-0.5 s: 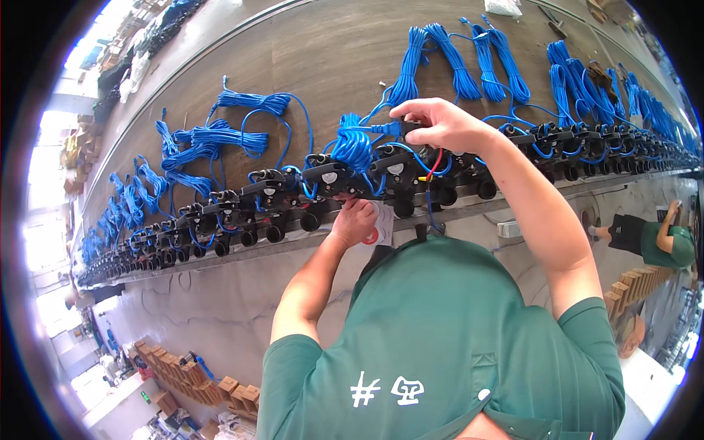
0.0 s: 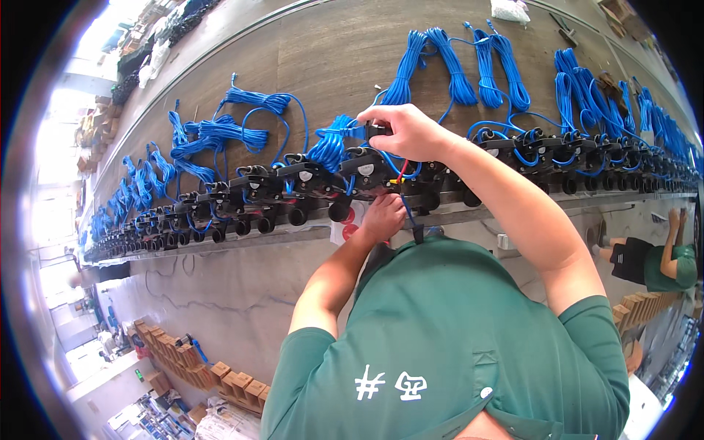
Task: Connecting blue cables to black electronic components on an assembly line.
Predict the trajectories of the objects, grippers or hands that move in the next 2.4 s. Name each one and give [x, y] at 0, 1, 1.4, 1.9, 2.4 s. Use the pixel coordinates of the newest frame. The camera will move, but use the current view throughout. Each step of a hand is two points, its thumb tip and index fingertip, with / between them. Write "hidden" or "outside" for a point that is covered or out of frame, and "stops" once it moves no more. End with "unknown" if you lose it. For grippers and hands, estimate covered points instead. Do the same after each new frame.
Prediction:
coiled blue cable bundle with plug: [331, 145] [331, 145] [332, 128] [344, 149] [281, 93]
black test socket with lead: [377, 130] [368, 132] [369, 134] [405, 136] [481, 102]
left hand: [403, 216]/[403, 210] [404, 218]/[401, 214] [369, 170]/[358, 149] [372, 141]/[373, 119] [247, 43]/[237, 36]
right hand: [374, 140]/[360, 119] [368, 137]/[360, 118] [371, 139]/[368, 124] [411, 142]/[426, 146] [482, 108]/[490, 116]

